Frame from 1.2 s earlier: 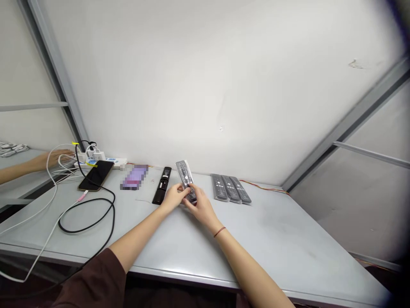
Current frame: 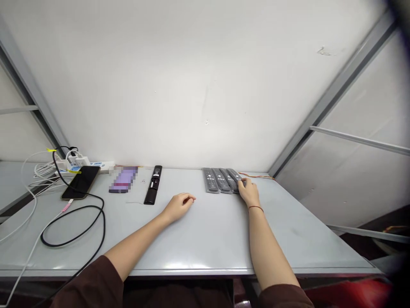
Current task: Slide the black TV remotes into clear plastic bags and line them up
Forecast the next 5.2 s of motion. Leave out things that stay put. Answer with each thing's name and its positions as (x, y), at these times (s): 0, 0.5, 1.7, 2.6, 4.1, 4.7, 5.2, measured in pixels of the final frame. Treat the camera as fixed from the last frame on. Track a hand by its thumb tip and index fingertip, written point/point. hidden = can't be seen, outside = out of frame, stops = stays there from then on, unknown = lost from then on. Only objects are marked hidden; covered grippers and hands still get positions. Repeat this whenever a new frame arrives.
black TV remote: (155, 178) (155, 178) (153, 179) (164, 181) (170, 178) (178, 177) (186, 179)
black battery cover: (150, 197) (150, 197) (146, 202) (176, 196) hidden hidden hidden
left hand: (193, 200)/(197, 201) (185, 193)/(189, 193) (158, 178)/(159, 180) (170, 188)/(165, 182) (171, 175)/(167, 170) (167, 171)/(167, 173) (181, 181)/(182, 173)
right hand: (240, 182)/(240, 180) (236, 180)/(238, 178) (151, 207)/(153, 197) (180, 202)/(178, 193) (175, 196)/(175, 179) (192, 178)/(190, 174) (201, 175)/(197, 181)

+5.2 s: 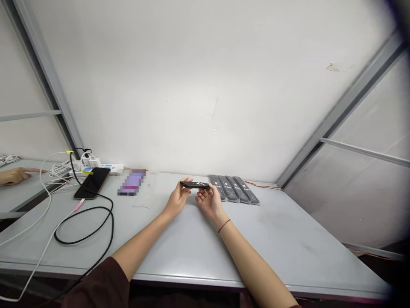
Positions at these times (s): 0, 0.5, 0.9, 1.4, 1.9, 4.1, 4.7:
black TV remote: (195, 185) (185, 189) (193, 197) (192, 198) (191, 199) (180, 181) (172, 187)
clear plastic bag: (145, 190) (145, 190) (145, 190) (148, 187) (160, 180) (177, 176) (174, 192)
left hand: (189, 187)/(191, 179) (179, 179)/(183, 186) (167, 182)/(168, 182) (156, 188)/(160, 186) (162, 173)/(160, 175) (177, 182)/(183, 184) (163, 176)/(177, 177)
right hand: (209, 182)/(204, 188) (184, 202)/(186, 195) (185, 198)/(189, 199) (184, 199)/(189, 199) (184, 200)/(188, 199) (184, 201)/(180, 188) (179, 205)/(176, 193)

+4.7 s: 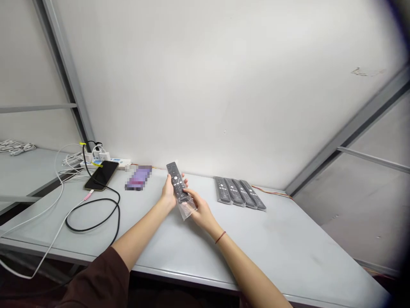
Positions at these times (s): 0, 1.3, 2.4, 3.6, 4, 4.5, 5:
black TV remote: (179, 185) (188, 183) (273, 194) (264, 196) stops
clear plastic bag: (181, 190) (188, 184) (273, 194) (264, 196) stops
left hand: (170, 174)/(184, 175) (189, 179)/(190, 175) (195, 198)/(196, 196) (189, 191)/(186, 195) stops
right hand: (184, 204)/(182, 191) (187, 209)/(186, 209) (275, 200)/(273, 198) (192, 190)/(192, 194) stops

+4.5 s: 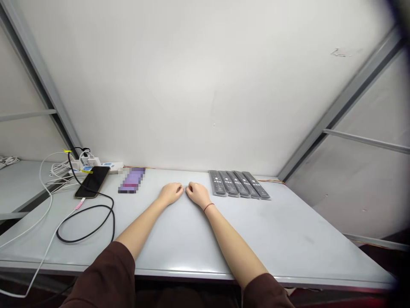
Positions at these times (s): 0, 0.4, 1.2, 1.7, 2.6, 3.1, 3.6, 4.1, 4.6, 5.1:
black TV remote: (217, 182) (217, 182) (216, 181) (198, 180) (171, 178) (178, 191) (186, 190) (187, 191) (187, 190) (188, 186)
clear plastic bag: (217, 182) (217, 182) (216, 181) (198, 180) (168, 168) (171, 163) (152, 181) (150, 185) stops
left hand: (183, 188)/(181, 193) (183, 188)/(182, 193) (183, 188)/(181, 193) (184, 187)/(183, 193) (163, 163)/(176, 165) (166, 164)/(173, 164) (153, 172)/(154, 171) (160, 176)/(159, 170) (162, 177)/(160, 172) (178, 173)/(186, 178)
right hand: (188, 188)/(189, 191) (188, 188)/(189, 191) (206, 180)/(212, 177) (197, 185)/(202, 180) (167, 198)/(168, 195) (170, 198)/(173, 194) (180, 197)/(185, 194) (181, 195)/(186, 193) (181, 195)/(185, 194) (190, 181)/(183, 190)

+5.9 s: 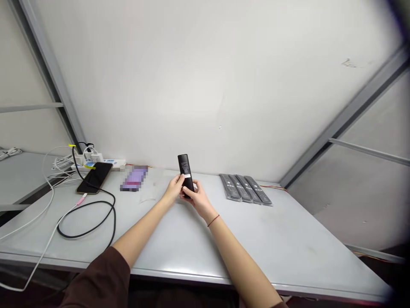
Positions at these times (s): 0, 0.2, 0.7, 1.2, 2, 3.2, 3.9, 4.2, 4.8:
black TV remote: (186, 175) (188, 175) (189, 176) (175, 183) (175, 186) (168, 179) stops
black battery cover: hidden hidden hidden (193, 197) (188, 200) (179, 202) (165, 198) stops
black TV remote: (229, 187) (229, 187) (229, 187) (229, 187) (229, 187) (229, 187) (229, 187) (229, 187) (217, 186)
clear plastic bag: (229, 187) (229, 187) (229, 187) (229, 187) (229, 187) (229, 187) (229, 187) (229, 187) (217, 186)
left hand: (183, 172)/(187, 178) (187, 174)/(189, 179) (189, 176)/(189, 177) (177, 178)/(177, 184) (172, 199)/(173, 199) (167, 180)/(168, 182) (159, 182)/(163, 178) unknown
right hand: (184, 185)/(187, 183) (188, 179)/(185, 187) (188, 181)/(185, 185) (186, 189)/(189, 189) (186, 190)/(188, 189) (180, 211)/(172, 197) (164, 205)/(162, 199) (189, 188)/(190, 183) (212, 187)/(216, 187)

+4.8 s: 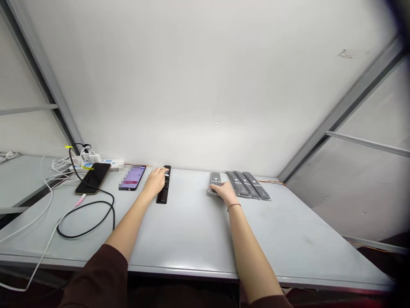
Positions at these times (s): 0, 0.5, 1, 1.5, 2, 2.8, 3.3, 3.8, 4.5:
black TV remote: (215, 182) (182, 173) (172, 181) (178, 193) (183, 193) (184, 191) (183, 192) (182, 191) (177, 178)
clear plastic bag: (215, 182) (183, 181) (168, 166) (168, 162) (156, 175) (151, 187) (152, 188) (149, 185) (149, 185)
left hand: (164, 175)/(169, 169) (179, 167)/(186, 171) (162, 159)/(174, 158) (164, 160)/(169, 159) (145, 166)/(144, 167) (152, 174)/(152, 165) (160, 177)/(162, 177) (169, 166)/(174, 167) (168, 165)/(176, 170)
right hand: (211, 184)/(215, 184) (179, 187)/(182, 180) (169, 197)/(168, 197) (170, 199)/(172, 196) (176, 196)/(180, 196) (178, 192)/(181, 192) (178, 192)/(181, 192) (184, 184)/(177, 194) (176, 188)/(179, 188)

